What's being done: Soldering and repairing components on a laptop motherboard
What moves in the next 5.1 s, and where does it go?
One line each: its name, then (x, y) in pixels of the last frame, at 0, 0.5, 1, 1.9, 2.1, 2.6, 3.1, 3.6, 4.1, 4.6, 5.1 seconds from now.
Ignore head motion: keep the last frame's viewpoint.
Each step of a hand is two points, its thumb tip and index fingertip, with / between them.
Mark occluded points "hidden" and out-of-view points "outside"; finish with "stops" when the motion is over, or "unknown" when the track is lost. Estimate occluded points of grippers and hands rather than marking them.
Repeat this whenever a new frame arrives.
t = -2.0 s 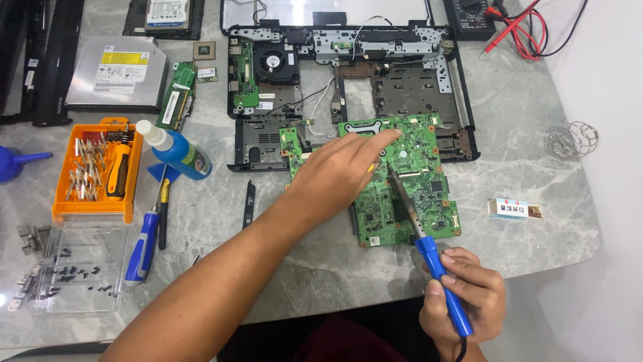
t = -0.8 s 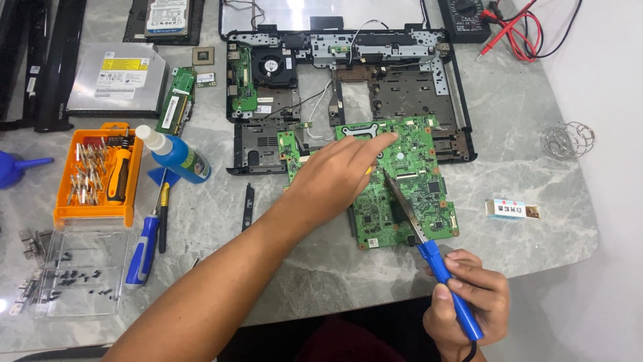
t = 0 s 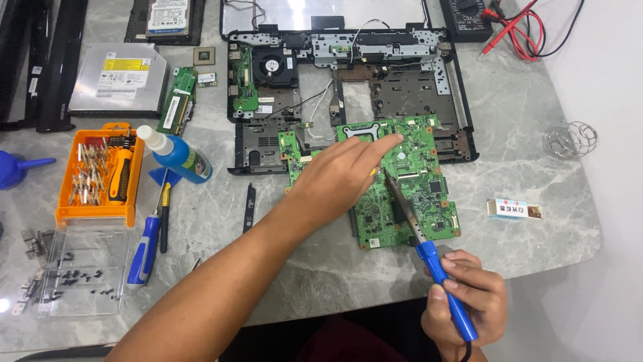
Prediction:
small yellow-handled tool: (373, 172) (374, 173) (374, 173) (373, 172) (372, 172) (371, 171) (365, 166) stops
left hand: (360, 166)/(396, 138) (361, 166)/(397, 139) (363, 163)/(397, 138) (360, 172)/(396, 137) (358, 173)/(395, 136) (355, 169)/(394, 134) (355, 170)/(388, 127) (352, 171)/(382, 124) (349, 169)/(382, 125) (352, 172)/(384, 127) (352, 173)/(386, 130)

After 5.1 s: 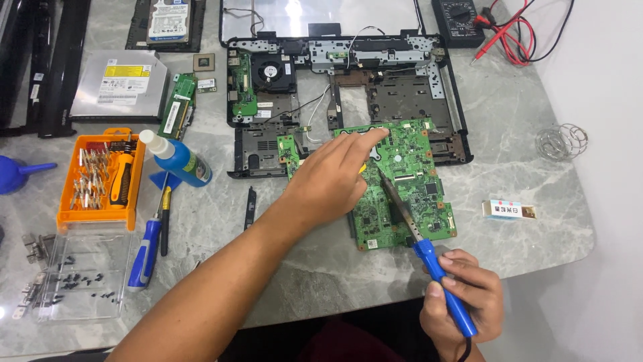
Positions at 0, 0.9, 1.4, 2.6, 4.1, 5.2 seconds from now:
blue-handled soldering iron: (424, 250) (497, 161) (486, 148) (469, 211) (439, 244) (438, 244)
left hand: (349, 175)/(382, 133) (351, 173)/(371, 124) stops
right hand: (437, 282)/(446, 284) (540, 144)/(552, 150) (532, 125)/(542, 127) (510, 213)/(522, 221) (447, 278)/(459, 278) (447, 280)/(457, 277)

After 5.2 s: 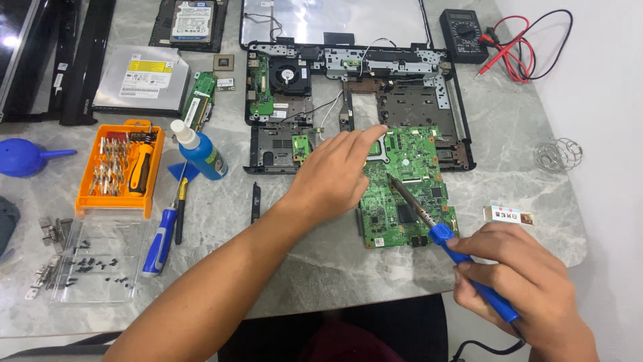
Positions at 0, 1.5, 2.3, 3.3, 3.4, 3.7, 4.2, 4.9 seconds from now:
blue-handled soldering iron: (446, 239) (481, 153) (473, 148) (477, 155) (478, 155) (483, 161) stops
left hand: (359, 176)/(382, 128) (350, 164)/(368, 117) (352, 165)/(370, 118) (353, 167)/(371, 122) (353, 168)/(371, 123) (353, 168)/(373, 122) (352, 168)/(372, 121) (354, 168)/(375, 127)
right hand: (454, 273)/(463, 270) (510, 138)/(526, 147) (500, 130)/(517, 138) (508, 136)/(509, 137) (508, 137)/(509, 138) (515, 145)/(515, 149) (513, 148)/(522, 153) (514, 152)/(522, 157)

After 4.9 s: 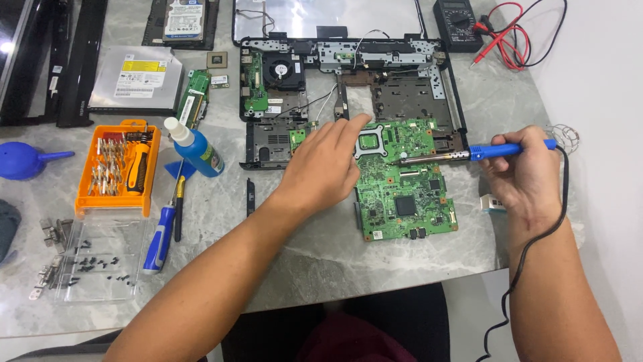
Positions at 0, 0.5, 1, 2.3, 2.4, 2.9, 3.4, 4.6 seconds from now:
blue-handled soldering iron: (475, 153) (475, 159) (478, 154) (489, 167) (490, 168) (484, 161) (481, 161) (441, 244)
left hand: (348, 160)/(367, 118) (348, 161)/(366, 118) (348, 161)/(366, 119) (362, 166)/(368, 119) (361, 166)/(369, 118) (359, 165)/(368, 120) (355, 163)/(368, 119) (337, 163)/(365, 119)
right hand: (508, 139)/(516, 144) (507, 141)/(521, 146) (512, 139)/(527, 144) (533, 149)/(550, 162) (532, 150)/(551, 164) (523, 146)/(544, 158) (519, 143)/(539, 155) (458, 275)/(461, 272)

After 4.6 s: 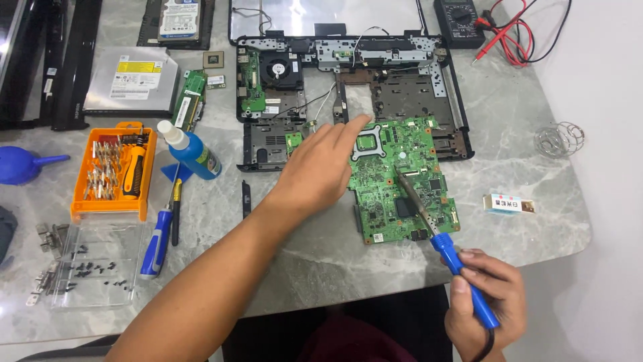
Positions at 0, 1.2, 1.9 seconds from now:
blue-handled soldering iron: (444, 245) (434, 243) (477, 227)
right hand: (462, 278)/(465, 274) (444, 273)/(451, 273) (503, 255)/(509, 253)

